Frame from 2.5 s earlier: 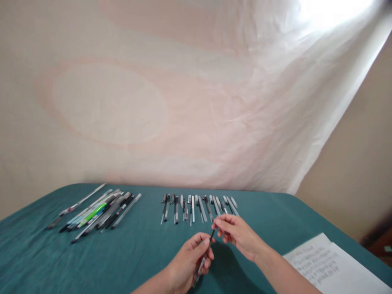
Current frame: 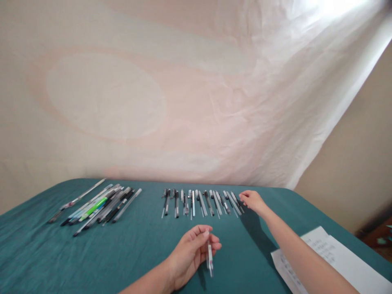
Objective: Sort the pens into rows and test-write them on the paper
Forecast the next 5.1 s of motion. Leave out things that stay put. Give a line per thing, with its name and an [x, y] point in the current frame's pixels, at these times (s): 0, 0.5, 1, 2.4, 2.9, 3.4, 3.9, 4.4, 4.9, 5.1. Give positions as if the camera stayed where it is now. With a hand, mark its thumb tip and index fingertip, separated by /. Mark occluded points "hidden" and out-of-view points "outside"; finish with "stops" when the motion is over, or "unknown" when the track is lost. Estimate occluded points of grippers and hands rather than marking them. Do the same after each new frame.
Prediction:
clear retractable pen barrel: [209, 255] [209, 235] hidden [239, 202] stops
frosted gray ballpoint pen: [127, 205] [127, 205] [127, 205] [124, 206] [181, 243] [190, 252] [190, 255] [197, 255] [198, 259] [199, 260]
translucent pen cap: [138, 192] [138, 192] [138, 192] [131, 197] [194, 224] [199, 242] hidden hidden hidden hidden
left hand: [208, 231]/[211, 231] [202, 225]/[204, 224] [199, 224]/[202, 222] [135, 202]/[133, 197] [187, 236]/[188, 236] [197, 246]/[197, 254] [198, 242]/[199, 259] [203, 243]/[206, 259] stops
right hand: [239, 196]/[238, 199] [213, 245]/[214, 247] unknown

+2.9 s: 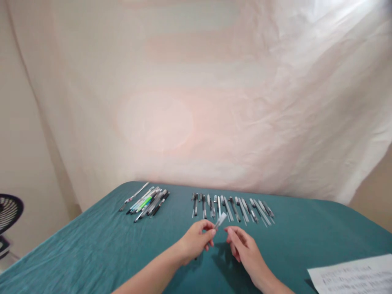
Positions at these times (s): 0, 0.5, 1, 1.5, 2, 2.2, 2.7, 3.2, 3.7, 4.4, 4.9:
frosted gray ballpoint pen: [212, 231] [219, 239] [219, 242] [225, 243] [226, 246] [226, 246] [222, 244] [220, 247] [209, 271] [188, 242] [187, 241]
translucent pen cap: [222, 219] [226, 233] hidden hidden hidden hidden hidden hidden [229, 234] [195, 196] [188, 194]
left hand: [216, 229]/[216, 231] [224, 239]/[225, 246] [226, 236]/[227, 251] [230, 237]/[233, 252] [230, 239]/[233, 253] [230, 239]/[233, 252] [227, 237]/[231, 254] [228, 238]/[227, 251] [225, 236]/[231, 249] [192, 220]/[195, 220] [192, 221]/[196, 222]
right hand: [230, 231]/[226, 237] [230, 231]/[227, 239] [228, 234]/[226, 245] [230, 235]/[232, 247] [230, 236]/[233, 249] [230, 236]/[233, 249] [229, 234]/[231, 247] [228, 234]/[229, 251] [234, 227]/[229, 233] [197, 194]/[197, 195] [188, 190]/[189, 189]

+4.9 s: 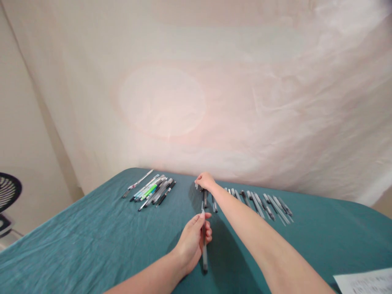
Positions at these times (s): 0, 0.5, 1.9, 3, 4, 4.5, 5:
frosted gray ballpoint pen: [204, 240] [204, 240] [206, 223] [206, 216] stops
left hand: [205, 215]/[209, 216] [205, 214]/[210, 216] [203, 211]/[206, 205] [203, 213]/[202, 212] stops
right hand: [196, 180]/[197, 179] [201, 183]/[197, 183] [213, 242]/[215, 251] [229, 222]/[223, 237] [226, 224]/[223, 236] [225, 225]/[222, 237] [223, 229]/[222, 238]

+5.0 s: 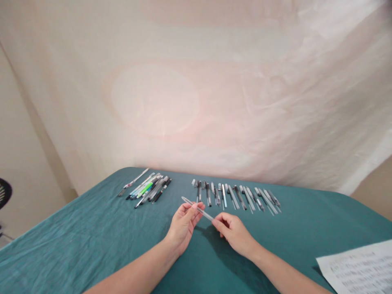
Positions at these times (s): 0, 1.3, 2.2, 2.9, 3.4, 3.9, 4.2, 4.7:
frosted gray ballpoint pen: [198, 208] [197, 208] [173, 191] [198, 207] [190, 193] [185, 186] [187, 189] [190, 189]
thin ballpoint ink refill: hidden hidden [210, 209] [204, 217] [192, 203] [186, 195] stops
left hand: [196, 206]/[193, 207] [195, 205]/[191, 207] [171, 187]/[171, 187] [198, 197]/[198, 201] unknown
right hand: [215, 220]/[215, 228] [214, 222]/[213, 228] [217, 218]/[217, 225] [214, 229]/[214, 235] [214, 230]/[212, 236] [213, 231]/[213, 236] [213, 230]/[211, 230] [217, 216]/[215, 218]

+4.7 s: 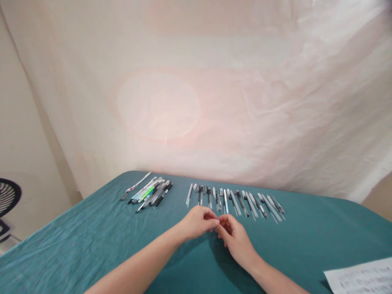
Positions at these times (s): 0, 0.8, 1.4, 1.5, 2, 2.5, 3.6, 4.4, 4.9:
black retractable pen: [164, 194] [164, 194] [165, 192] [166, 191] [167, 189] [174, 187] [215, 241] stops
small silver pen tip cone: hidden hidden hidden hidden hidden [183, 178] [229, 218] [229, 214] [229, 213]
left hand: [218, 222]/[218, 224] [195, 188]/[195, 188] [183, 186]/[183, 186] [176, 188]/[176, 186] [169, 192]/[166, 192] [177, 187]/[177, 188] [223, 231]/[220, 240] [220, 227]/[224, 237] [220, 227]/[225, 237]
right hand: [218, 224]/[216, 225] [218, 228]/[216, 226] [217, 229]/[215, 228] [217, 230]/[215, 229] [217, 230]/[215, 229] [216, 230]/[215, 229] [228, 214]/[227, 223] [229, 212]/[230, 222] [230, 211]/[227, 219]

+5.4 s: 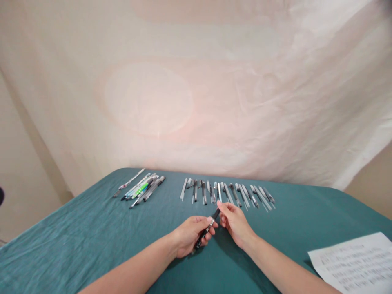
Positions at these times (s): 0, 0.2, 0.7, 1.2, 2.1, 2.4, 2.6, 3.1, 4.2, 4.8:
black retractable pen: [207, 229] [206, 228] [206, 229] [206, 230] [198, 227] [199, 226] [198, 226] [194, 222] [164, 210] [165, 210]
small silver pen tip cone: [220, 207] [220, 207] [220, 207] [222, 204] [210, 214] [212, 212] [212, 211] [207, 211] [175, 205] [175, 206]
left hand: [213, 217]/[217, 227] [213, 216]/[215, 224] [213, 218]/[215, 227] [212, 219]/[215, 226] [211, 217]/[209, 223] [212, 218]/[208, 222] [210, 217]/[207, 221] [202, 206]/[205, 212] [167, 198]/[171, 198] [168, 198]/[172, 198]
right hand: [221, 203]/[220, 210] [221, 203]/[217, 207] [220, 204]/[217, 209] [225, 201]/[221, 201] [212, 213]/[211, 215] [215, 210]/[213, 214] [216, 208]/[214, 212] [210, 213]/[207, 215] [175, 206]/[173, 208] [180, 208]/[174, 209]

